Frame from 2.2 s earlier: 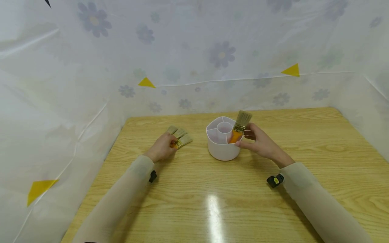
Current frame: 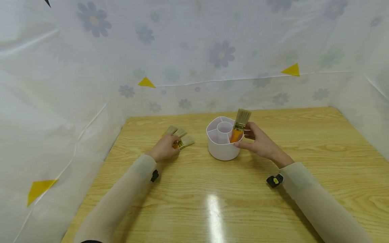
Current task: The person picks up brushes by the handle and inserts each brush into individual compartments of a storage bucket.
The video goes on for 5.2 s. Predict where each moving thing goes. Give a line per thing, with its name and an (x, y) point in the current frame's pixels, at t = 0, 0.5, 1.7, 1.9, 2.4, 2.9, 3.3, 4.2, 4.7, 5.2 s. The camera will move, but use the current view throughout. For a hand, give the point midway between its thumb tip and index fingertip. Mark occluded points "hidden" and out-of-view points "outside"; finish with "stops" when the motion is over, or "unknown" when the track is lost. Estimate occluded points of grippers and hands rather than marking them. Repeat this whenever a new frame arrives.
wide paintbrush with orange handle: (179, 144) (180, 145) (180, 146) (180, 146) (181, 145) (182, 145) (183, 143) (184, 139) (185, 138) (187, 136)
left hand: (182, 146) (182, 146) (183, 146) (183, 146) (184, 146) (186, 145) (187, 144) (189, 140) (190, 137) (191, 136)

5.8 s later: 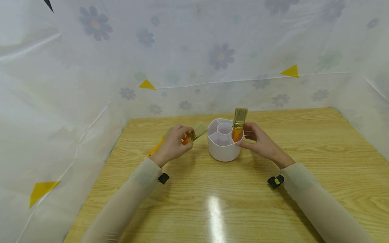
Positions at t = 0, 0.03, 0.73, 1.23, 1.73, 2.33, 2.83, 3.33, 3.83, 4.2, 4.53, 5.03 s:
wide paintbrush with orange handle: (191, 137) (191, 137) (195, 136) (199, 136) (203, 135) (207, 133) (210, 131) (214, 128) (219, 126) (222, 124) (226, 122) (230, 121)
left hand: (195, 137) (195, 137) (200, 135) (203, 135) (208, 134) (212, 133) (215, 130) (219, 127) (224, 124) (227, 123) (231, 122) (235, 120)

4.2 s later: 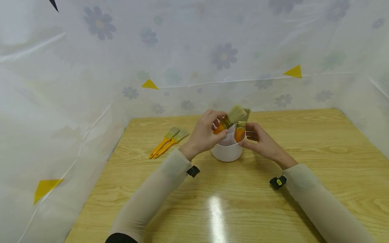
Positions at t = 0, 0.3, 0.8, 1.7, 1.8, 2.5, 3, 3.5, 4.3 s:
wide paintbrush with orange handle: (224, 124) (228, 122) (233, 121) (237, 118) (237, 118) (237, 117) (235, 122) (233, 126) (232, 129)
left hand: (229, 123) (233, 122) (237, 120) (242, 118) (242, 117) (242, 116) (240, 121) (239, 124) (238, 126)

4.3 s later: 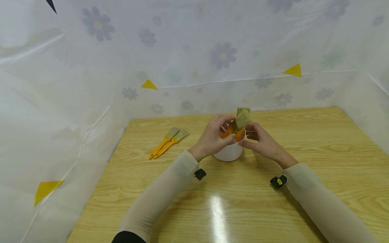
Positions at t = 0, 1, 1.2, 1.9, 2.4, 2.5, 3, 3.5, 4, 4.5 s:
wide paintbrush with orange handle: (232, 129) (231, 131) (231, 132) (230, 135) (230, 137) stops
left hand: (237, 127) (237, 130) (237, 131) (237, 133) (235, 136) stops

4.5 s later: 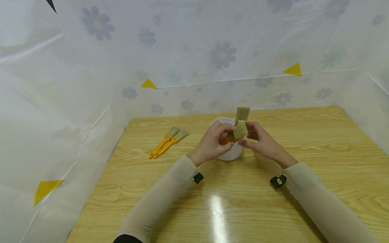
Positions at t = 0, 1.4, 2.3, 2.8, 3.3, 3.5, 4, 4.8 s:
left hand: (236, 137) (233, 135) (216, 135) (209, 137) (202, 137) (200, 137) (194, 138) (187, 137)

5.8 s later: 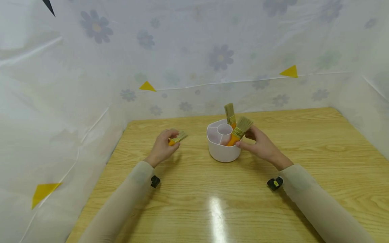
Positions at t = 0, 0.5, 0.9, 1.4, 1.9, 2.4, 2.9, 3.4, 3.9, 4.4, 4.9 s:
left hand: (182, 139) (179, 139) (177, 140) (176, 141) (174, 142) (174, 142) (174, 145) (174, 144) (174, 144) (177, 144) (178, 144)

